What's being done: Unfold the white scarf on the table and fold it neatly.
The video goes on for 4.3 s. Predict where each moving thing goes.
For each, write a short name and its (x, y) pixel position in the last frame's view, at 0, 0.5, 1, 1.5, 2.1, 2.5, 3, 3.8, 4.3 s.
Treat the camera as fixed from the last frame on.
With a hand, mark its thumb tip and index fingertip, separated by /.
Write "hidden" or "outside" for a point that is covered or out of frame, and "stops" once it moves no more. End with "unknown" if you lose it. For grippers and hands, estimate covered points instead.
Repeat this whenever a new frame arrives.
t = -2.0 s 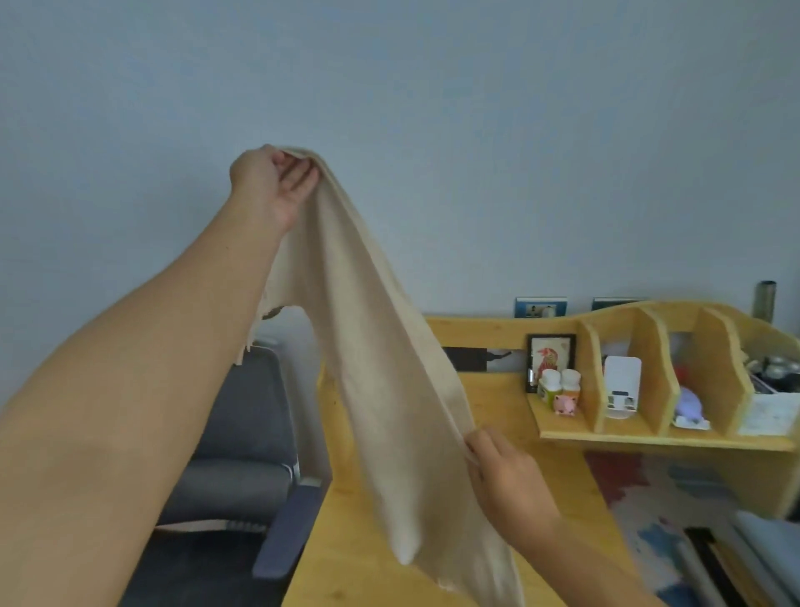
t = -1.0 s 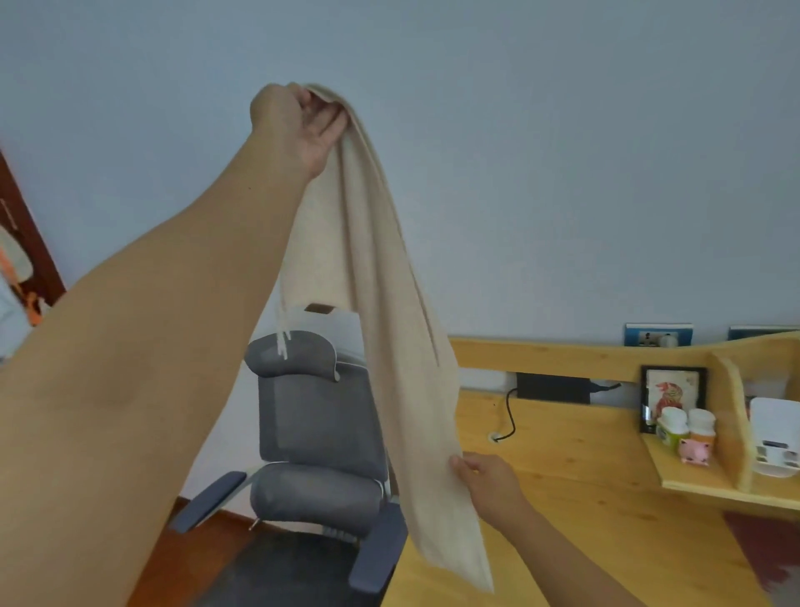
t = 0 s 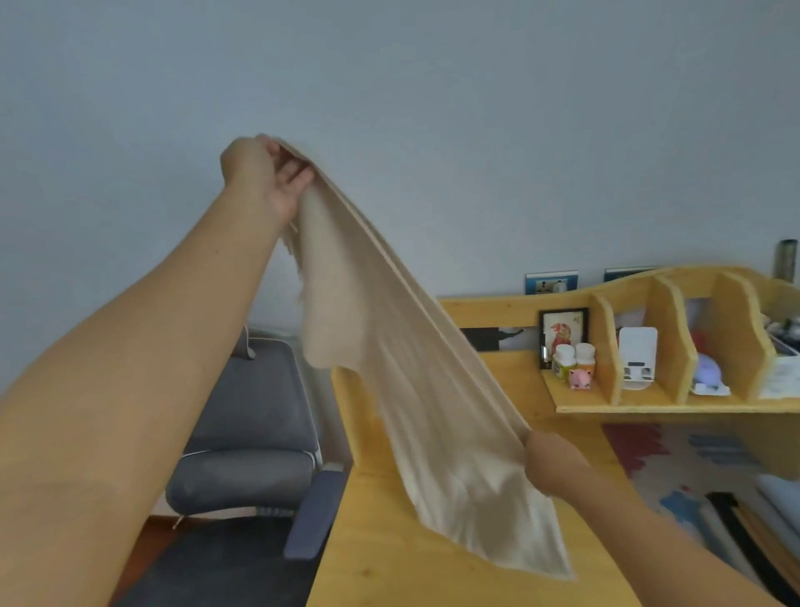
cream-white fringed scarf: (406, 369) (428, 412) (442, 474) (468, 524) (442, 498) (452, 566) (460, 568) (462, 569) (485, 585)
left hand: (282, 156)/(287, 142) (224, 277)/(240, 264) (248, 407)/(255, 399) (259, 415)/(272, 395) (248, 541)/(261, 525) outside/(442, 599) outside/(465, 599) outside/(468, 600) outside
right hand: (540, 459)/(529, 461) (615, 390)/(602, 401) (622, 516)/(625, 538) (620, 463)/(626, 466) (658, 565)/(625, 535) outside outside outside (621, 594)/(629, 560)

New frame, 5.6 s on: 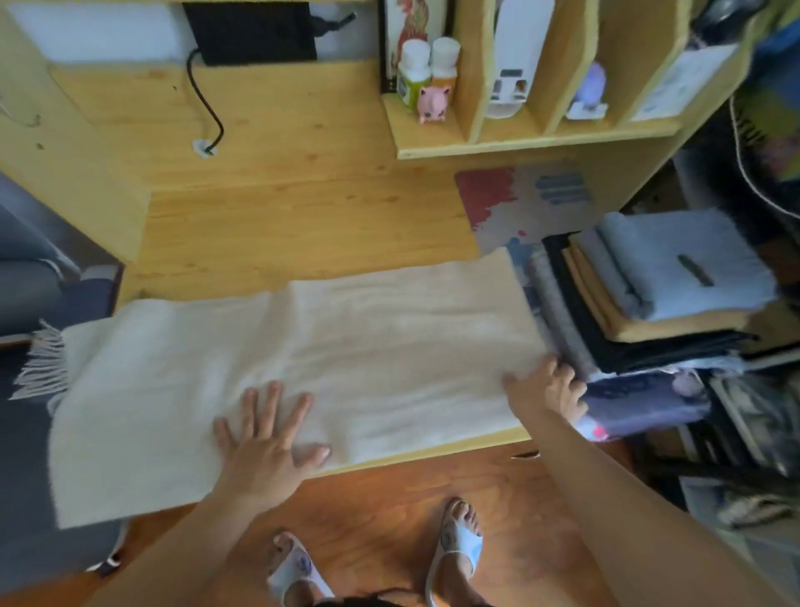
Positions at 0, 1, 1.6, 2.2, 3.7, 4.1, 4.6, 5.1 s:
cream-white fringed scarf: (300, 372) (309, 386) (309, 378) (288, 364) (350, 391) (343, 376) (344, 368) (334, 374)
left hand: (327, 447)/(303, 392) (233, 376)/(225, 351) (389, 382)/(376, 348) (215, 412)/(199, 410) (325, 409)/(324, 370) (240, 411)/(231, 412) (260, 481)/(259, 488) (233, 460)/(234, 449)
right hand: (507, 376)/(549, 365) (482, 289)/(496, 270) (558, 252)/(567, 255) (279, 254)/(282, 256) (381, 405)/(390, 373) (380, 315)/(391, 284) (448, 415)/(461, 398) (436, 413)/(439, 414)

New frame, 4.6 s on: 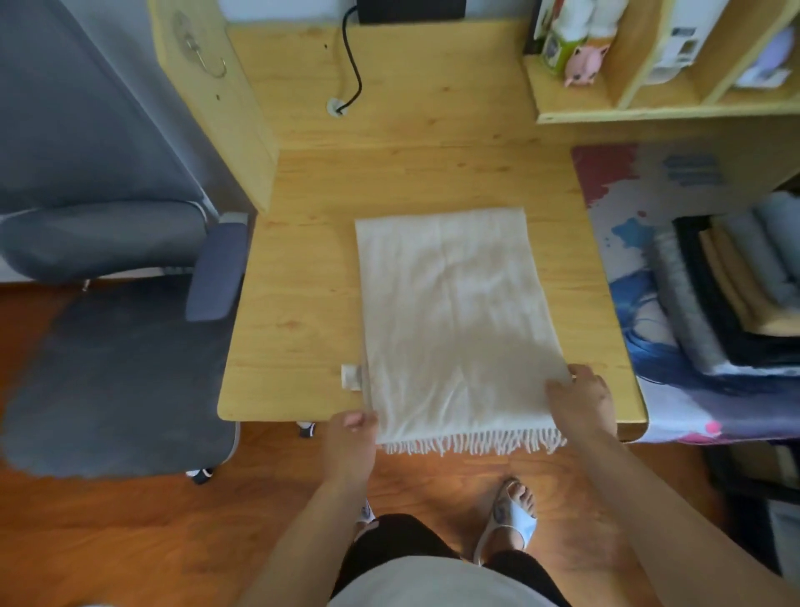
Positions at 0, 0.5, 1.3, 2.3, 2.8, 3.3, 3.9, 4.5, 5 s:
cream-white fringed scarf: (456, 325) (449, 329) (450, 320) (440, 299) (434, 305) (432, 301) (437, 319) (434, 319) (440, 284)
left hand: (376, 414)/(375, 420) (355, 391)/(352, 384) (459, 371)/(455, 337) (424, 247)/(416, 221) (387, 211)/(381, 203) (349, 305)/(368, 284) (395, 342)/(385, 328) (412, 378)/(426, 370) (402, 283)/(393, 248)
right hand: (554, 384)/(566, 371) (545, 380)/(546, 382) (480, 332)/(479, 301) (441, 248)/(442, 224) (456, 211)/(469, 201) (509, 285)/(490, 271) (510, 337)/(502, 314) (441, 283)/(421, 277) (431, 169)/(442, 173)

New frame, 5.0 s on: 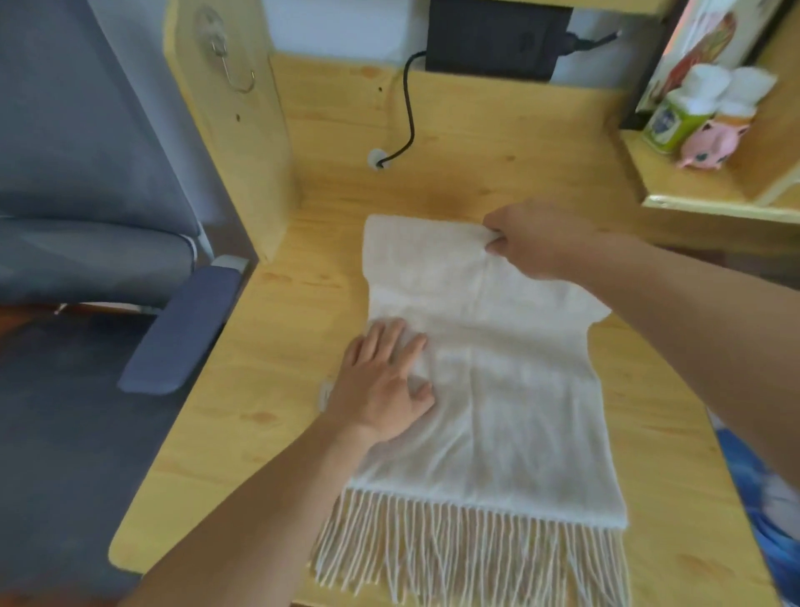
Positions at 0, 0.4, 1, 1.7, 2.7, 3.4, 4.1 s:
cream-white fringed scarf: (481, 394) (482, 397) (478, 450) (477, 442) (487, 446) stops
left hand: (427, 383)/(421, 332) (427, 376)/(423, 329) (395, 348)/(388, 367) (429, 539)/(440, 501) (469, 428)/(458, 370) (488, 450)/(465, 377) (480, 448)/(466, 379)
right hand: (490, 241)/(506, 248) (520, 235)/(520, 235) (502, 448)/(507, 437) (496, 480)/(486, 422) (628, 380)/(613, 406) (649, 514)/(624, 520) (646, 402)/(613, 421)

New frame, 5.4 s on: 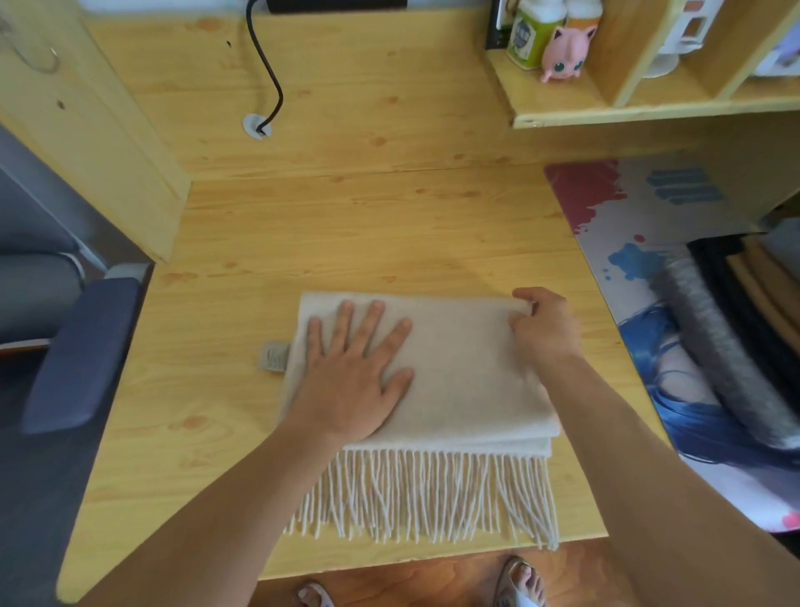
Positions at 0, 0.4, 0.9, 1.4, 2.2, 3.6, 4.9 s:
cream-white fringed scarf: (422, 390) (408, 392) (406, 413) (370, 429) (367, 434) (595, 406) (498, 472)
left hand: (409, 364)/(403, 312) (377, 353)/(365, 306) (336, 388)/(288, 349) (278, 418)/(264, 411) (446, 472)/(435, 386) (449, 378)/(456, 391) (406, 450)/(417, 489)
right hand: (524, 323)/(520, 292) (439, 341)/(457, 300) (386, 352)/(386, 303) (338, 399)/(350, 342) (462, 319)/(401, 355) (434, 479)/(422, 426) (440, 550)/(429, 465)

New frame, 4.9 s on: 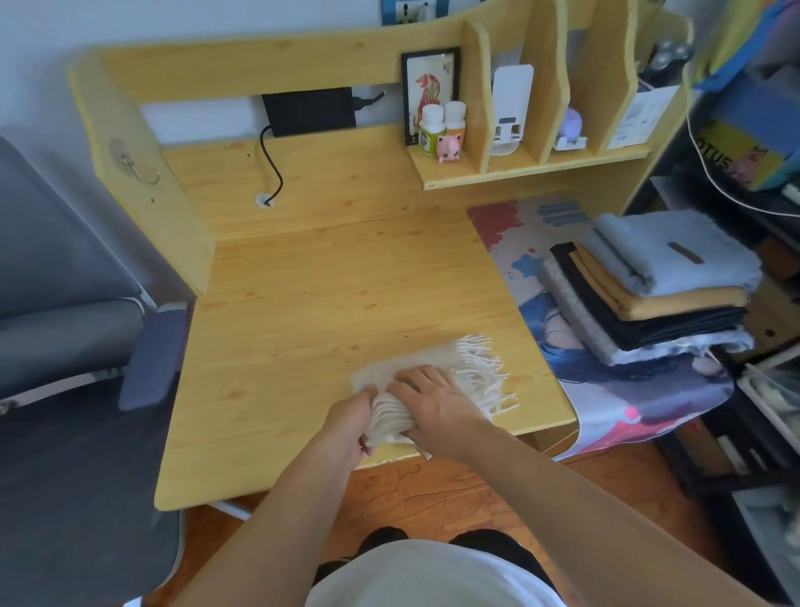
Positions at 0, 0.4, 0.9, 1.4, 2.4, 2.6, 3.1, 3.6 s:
cream-white fringed scarf: (431, 388) (422, 392) (423, 395) (440, 389) (689, 222) (686, 224) (692, 234) (670, 243)
left hand: (376, 386)/(385, 409) (369, 393)/(376, 425) (382, 422)/(369, 407) (405, 386)/(394, 376) (668, 234)/(623, 220) (665, 235)/(614, 204) (698, 235)/(658, 210) (670, 254)/(621, 222)
right hand: (399, 433)/(389, 387) (484, 427)/(456, 412) (469, 464)/(455, 424) (454, 444)/(441, 387) (743, 274)/(721, 230) (737, 267)/(710, 222) (749, 262)/(708, 234) (677, 235)/(674, 216)

